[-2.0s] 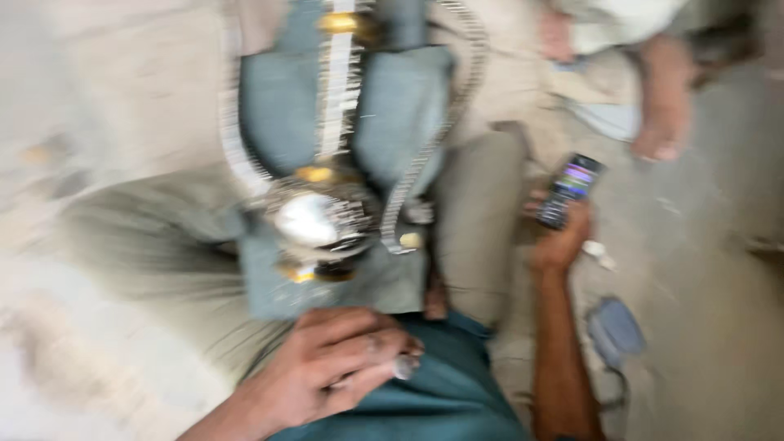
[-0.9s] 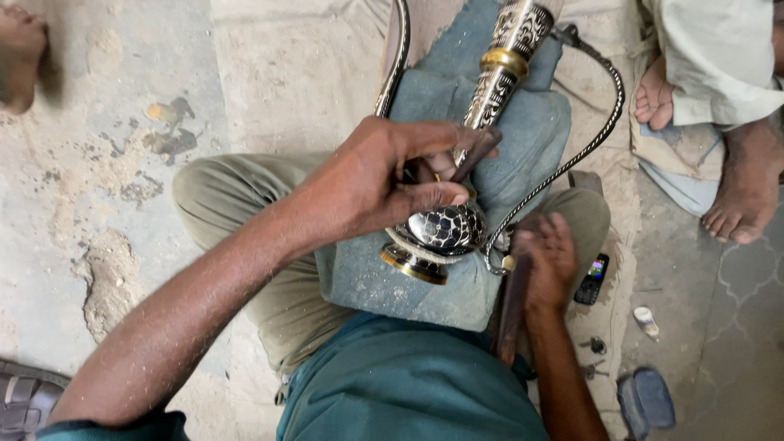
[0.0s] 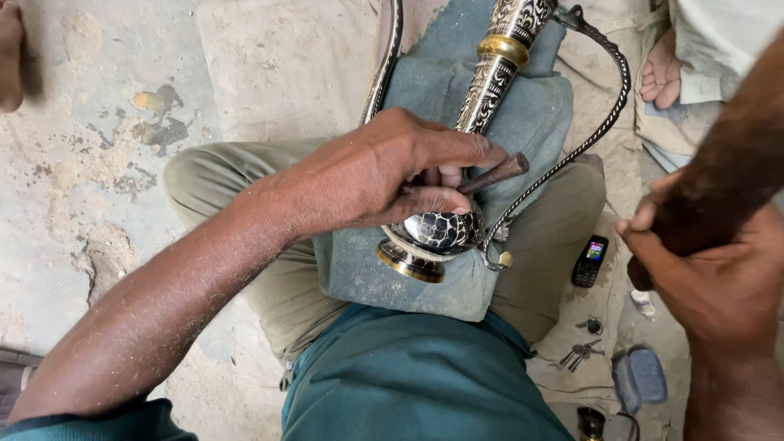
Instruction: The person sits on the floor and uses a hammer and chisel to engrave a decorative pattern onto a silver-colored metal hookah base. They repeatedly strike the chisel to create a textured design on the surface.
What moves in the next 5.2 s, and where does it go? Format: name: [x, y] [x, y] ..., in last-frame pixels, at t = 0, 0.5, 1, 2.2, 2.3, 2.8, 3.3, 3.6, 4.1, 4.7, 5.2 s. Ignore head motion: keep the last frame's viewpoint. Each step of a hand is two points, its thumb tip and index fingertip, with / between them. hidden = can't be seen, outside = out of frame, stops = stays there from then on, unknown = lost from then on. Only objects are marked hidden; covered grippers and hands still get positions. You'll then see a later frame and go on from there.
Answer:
steel engraving chisel: [492, 175] [491, 173] [492, 173] [486, 160] [488, 158] [493, 166] [494, 174] [499, 181] [501, 187] [296, 114] [391, 138]
wooden striking stick: [729, 165] [717, 162] [715, 216] [679, 141] [694, 141] [635, 174] [734, 186] [640, 190] [734, 230] [689, 273] [705, 125]
engraved metal hookah base with spout and handle: [468, 137] [468, 137] [468, 137] [468, 137] [468, 137] [468, 137] [468, 137] [468, 137] [468, 137] [459, 147] [456, 153]
left hand: [470, 214]/[508, 155] [471, 208]/[506, 148] [472, 213]/[506, 151] [472, 201]/[491, 145] [467, 205]/[498, 140] [466, 209]/[500, 148] [473, 209]/[513, 149] [472, 213]/[514, 159] [479, 217]/[525, 168] [319, 131]/[310, 93] [413, 176]/[378, 169]
right hand: [627, 218]/[656, 182] [633, 234]/[656, 196] [633, 221]/[656, 199] [674, 224]/[697, 202] [671, 221]/[695, 189] [652, 228]/[677, 184] [661, 235]/[680, 206] [660, 233]/[679, 214] [662, 253]/[681, 236] [537, 245]/[593, 240] [601, 205]/[649, 150]

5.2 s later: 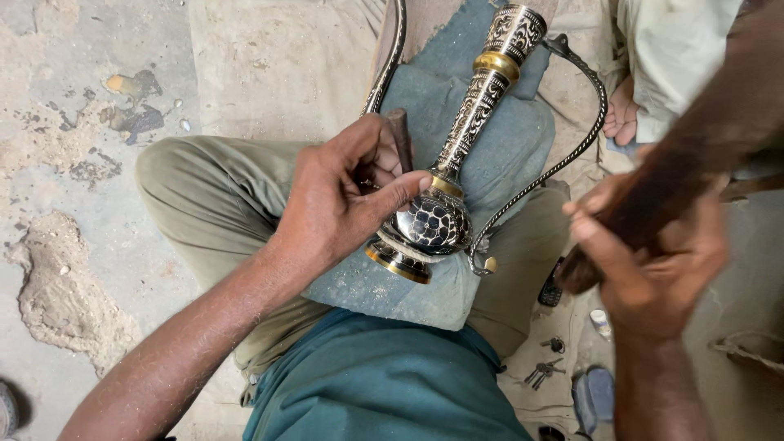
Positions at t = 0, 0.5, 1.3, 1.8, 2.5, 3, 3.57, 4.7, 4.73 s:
steel engraving chisel: [403, 147] [405, 152] [310, 164] [410, 163] stops
wooden striking stick: [680, 159] [646, 47] [688, 142] [653, 171] [557, 144] [608, 107] [642, 106] [678, 120] [694, 152]
left hand: [421, 184]/[388, 175] [427, 185]/[390, 180] [332, 179]/[319, 167] [415, 204]/[417, 151] [410, 210]/[408, 158] [408, 204]/[404, 152] stops
right hand: [584, 222]/[626, 177] [629, 87]/[599, 34] [550, 234]/[575, 204] [557, 252]/[582, 219] [610, 205]/[606, 153] [628, 188]/[626, 155] [625, 201]/[619, 147] [618, 196]/[611, 159] [618, 198]/[612, 161]

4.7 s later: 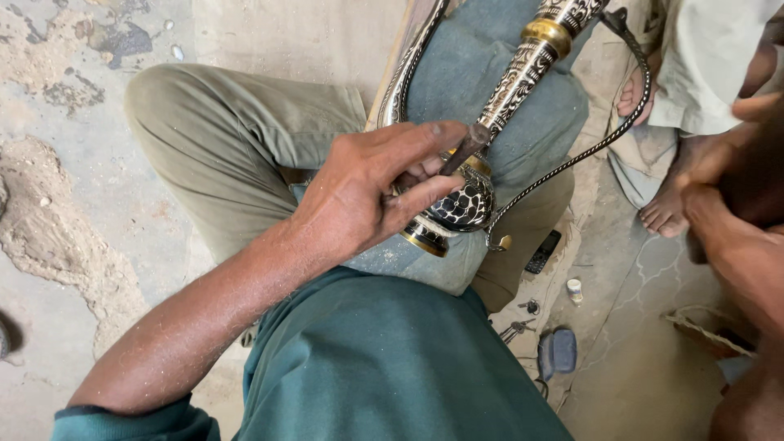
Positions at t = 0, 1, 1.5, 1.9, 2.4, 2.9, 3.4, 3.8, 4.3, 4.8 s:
steel engraving chisel: [462, 152] [481, 145] [300, 174] [300, 127] [489, 175] [521, 195] [525, 215] [539, 216] [548, 217] [534, 220]
wooden striking stick: [753, 172] [603, 233] [560, 251] [625, 312] [654, 253] [686, 265] [672, 241] [689, 239] [627, 246] [641, 244]
engraved metal hookah base with spout and handle: [480, 140] [480, 140] [508, 142] [526, 159] [526, 149] stops
left hand: [458, 188]/[465, 133] [474, 183]/[488, 127] [313, 182]/[309, 155] [312, 164]/[299, 156] [476, 209]/[501, 164] [503, 218]/[537, 179] [510, 235]/[545, 202] [528, 237]/[555, 207] [531, 238]/[573, 203] [513, 235]/[545, 211]
right hand: [658, 204]/[660, 165] [613, 205]/[634, 182] [541, 239]/[559, 224] [528, 270]/[571, 274] [546, 260]/[566, 234] [591, 284]/[628, 263] [630, 266]/[651, 246] [610, 269]/[636, 259] [616, 274]/[638, 262] [608, 273]/[628, 266]

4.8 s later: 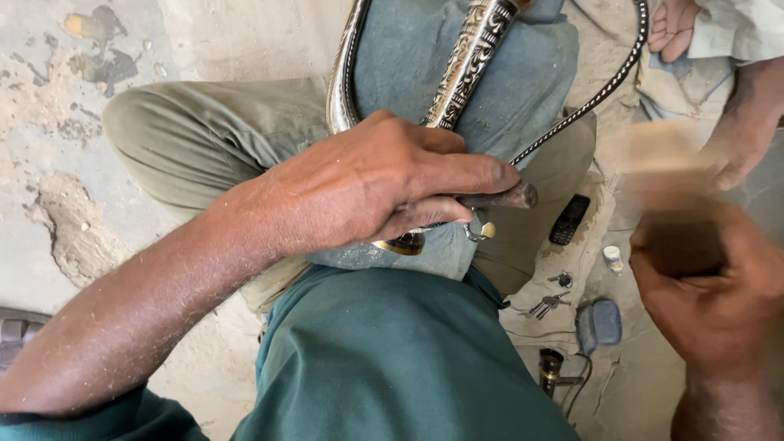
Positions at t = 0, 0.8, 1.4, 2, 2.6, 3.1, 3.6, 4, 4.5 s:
steel engraving chisel: [499, 198] [495, 195] [500, 193] [507, 191] [503, 186] [504, 181] [506, 185] [499, 176] [500, 178]
wooden striking stick: [674, 202] [729, 235] [643, 198] [740, 230] [740, 189] [730, 168] [729, 183] [740, 158] [732, 232]
left hand: [471, 220]/[514, 185] [474, 222]/[519, 180] [474, 223]/[519, 182] [489, 224]/[534, 177] [466, 214]/[513, 170] [476, 212]/[520, 168] [474, 221]/[522, 174] [474, 212]/[514, 159] [476, 214]/[513, 160]
right hand: [635, 240]/[657, 230] [641, 243]/[667, 229] [649, 246]/[671, 230] [652, 245]/[675, 224] [647, 236]/[673, 227] [653, 238]/[671, 225] [651, 234]/[665, 214] [668, 222]/[689, 214] [669, 216]/[695, 189]

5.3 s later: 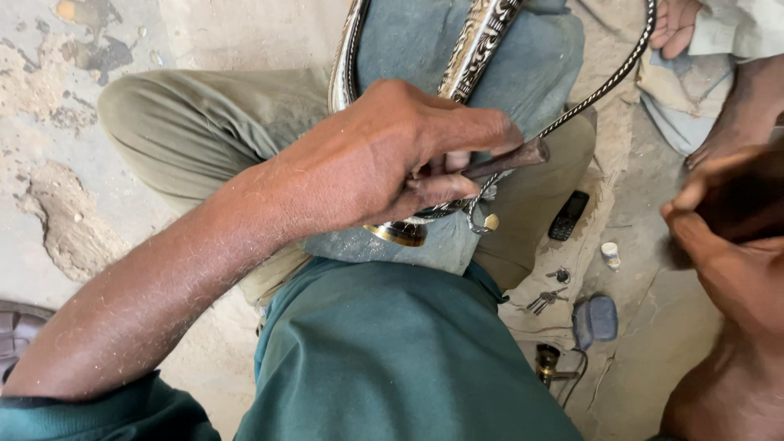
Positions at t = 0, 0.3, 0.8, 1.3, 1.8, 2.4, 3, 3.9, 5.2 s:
steel engraving chisel: [506, 160] [504, 164] [439, 167] [463, 147] [486, 160] [494, 158] [495, 168] [204, 132] [501, 135]
wooden striking stick: [737, 208] [745, 218] [745, 183] [714, 173] [770, 171] [766, 226] [661, 187] [662, 303] [751, 167]
left hand: [485, 201]/[533, 139] [466, 204]/[500, 152] [445, 190]/[457, 143] [458, 188]/[474, 135] [466, 192]/[492, 134] [474, 193]/[498, 140] [468, 199]/[498, 145] [218, 125]/[208, 102] [490, 168]/[509, 114]
right hand: [676, 210]/[690, 194] [682, 208]/[698, 200] [657, 220]/[679, 207] [614, 221]/[640, 197] [715, 229]/[724, 221] [691, 224]/[717, 200] [688, 216]/[687, 215] [490, 226]/[522, 230] [682, 242]/[693, 224]

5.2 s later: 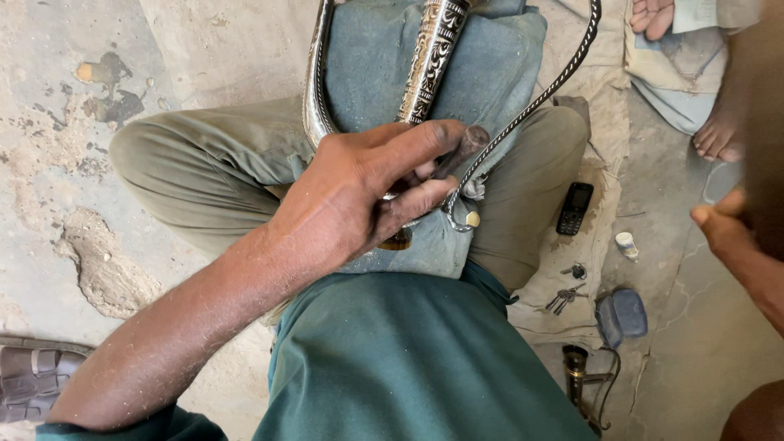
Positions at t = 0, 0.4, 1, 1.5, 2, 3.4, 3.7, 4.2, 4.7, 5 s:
steel engraving chisel: [459, 154] [463, 149] [461, 150] [461, 152] [447, 151] [407, 163] [416, 166] [413, 171] [412, 163] [410, 163]
wooden striking stick: [762, 147] [758, 160] [759, 150] [770, 233] [757, 243] [663, 126] [653, 159] [727, 158] [698, 123] [592, 159]
left hand: [453, 188]/[465, 134] [454, 183]/[472, 134] [453, 197]/[440, 157] [455, 196]/[447, 154] [445, 190]/[449, 144] [397, 198]/[415, 143] [397, 205]/[417, 144] [396, 210]/[423, 151] [396, 204]/[415, 140] [397, 196]/[415, 139]
right hand: [696, 231]/[707, 211] [667, 238]/[693, 225] [667, 230]/[689, 231] [706, 226]/[716, 193] [665, 211]/[676, 182] [600, 216]/[652, 185] [625, 240]/[668, 200] [636, 251]/[669, 219] [634, 225]/[675, 196] [607, 235]/[643, 199]

